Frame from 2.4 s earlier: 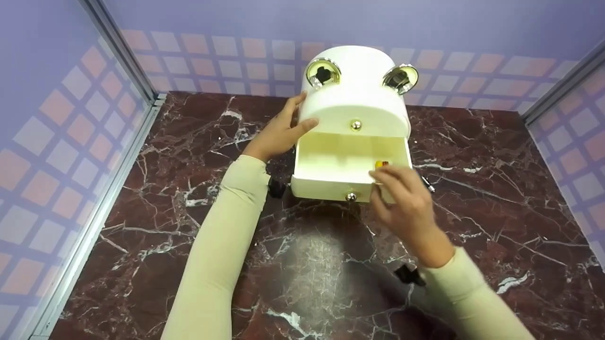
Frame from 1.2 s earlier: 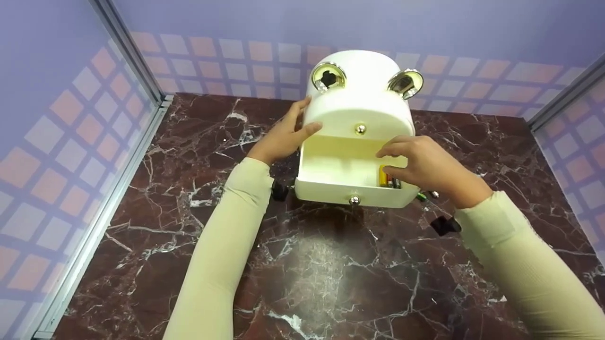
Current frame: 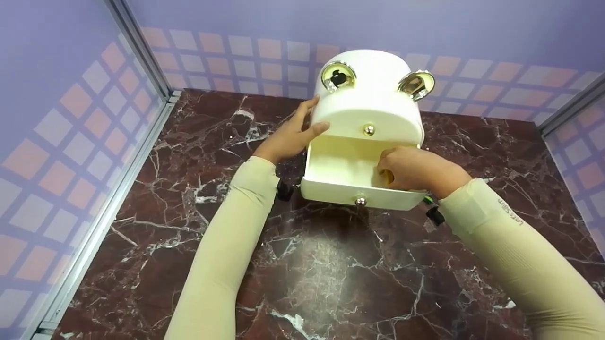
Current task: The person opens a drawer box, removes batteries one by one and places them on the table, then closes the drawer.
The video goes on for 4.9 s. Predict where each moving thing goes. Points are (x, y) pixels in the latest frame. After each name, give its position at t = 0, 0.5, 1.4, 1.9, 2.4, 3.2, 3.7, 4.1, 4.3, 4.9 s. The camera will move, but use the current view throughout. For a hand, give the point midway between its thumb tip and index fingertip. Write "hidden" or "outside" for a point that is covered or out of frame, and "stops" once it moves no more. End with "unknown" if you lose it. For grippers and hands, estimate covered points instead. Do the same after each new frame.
yellow battery: (389, 177) (387, 178) (395, 172) (405, 174) (424, 179) (445, 182) (438, 195) (436, 204) (435, 210) (432, 215)
right hand: (389, 176) (392, 175) (387, 172) (398, 172) (416, 176) (438, 181) (433, 192) (431, 201) (429, 208) (426, 213)

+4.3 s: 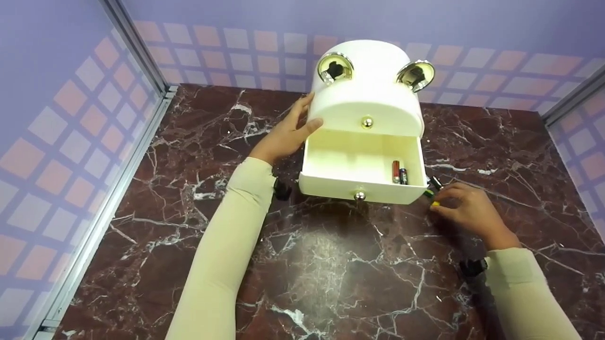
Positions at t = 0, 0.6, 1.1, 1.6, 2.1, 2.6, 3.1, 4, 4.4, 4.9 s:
right hand: (430, 201) (427, 206) (427, 205) (431, 198) (432, 181) (426, 168) (407, 160) (387, 162) (384, 168) (385, 172)

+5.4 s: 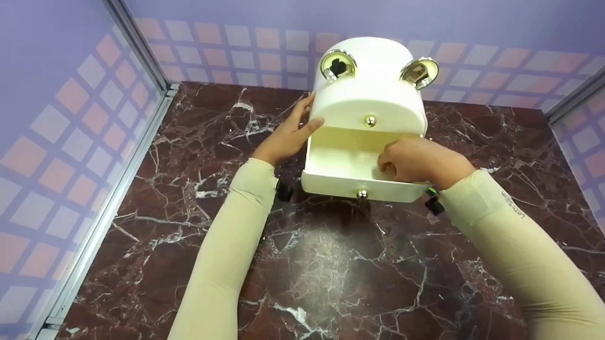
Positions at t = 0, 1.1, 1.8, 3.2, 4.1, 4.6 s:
red battery: (391, 169) (393, 166) (403, 165) (454, 165) (455, 187) (452, 201)
right hand: (392, 168) (396, 168) (397, 166) (448, 164) (451, 187) (448, 200)

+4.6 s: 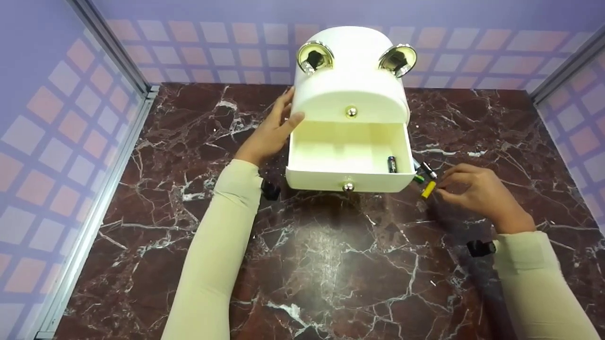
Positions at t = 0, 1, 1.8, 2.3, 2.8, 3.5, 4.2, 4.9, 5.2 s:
right hand: (435, 186) (429, 195) (428, 194) (433, 182) (433, 166) (414, 150) (388, 148) (374, 164) (375, 164)

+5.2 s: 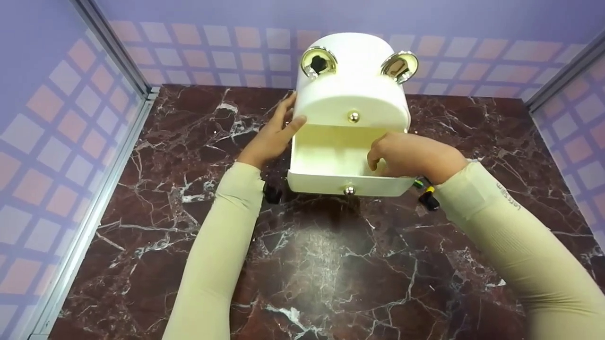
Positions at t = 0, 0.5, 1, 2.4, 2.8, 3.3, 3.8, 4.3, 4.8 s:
black battery: hidden hidden hidden (395, 157) (416, 161) (441, 166) (433, 181) (425, 188) (420, 192)
right hand: (376, 169) (390, 168) (389, 166) (388, 159) (410, 160) (433, 166) (427, 179) (420, 187) (415, 190)

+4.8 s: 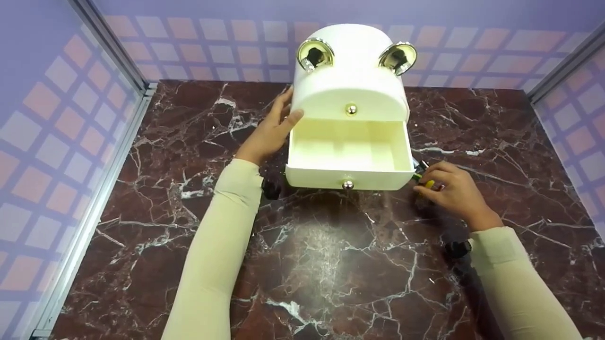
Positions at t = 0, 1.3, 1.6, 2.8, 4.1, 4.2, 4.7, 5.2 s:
cream drawer with gold knob: (350, 160) (350, 160) (350, 160) (350, 160) (350, 159) (350, 158) (349, 152) (351, 138)
right hand: (415, 183) (408, 186) (408, 186) (398, 194) (343, 185) (342, 184) (341, 176) (341, 160)

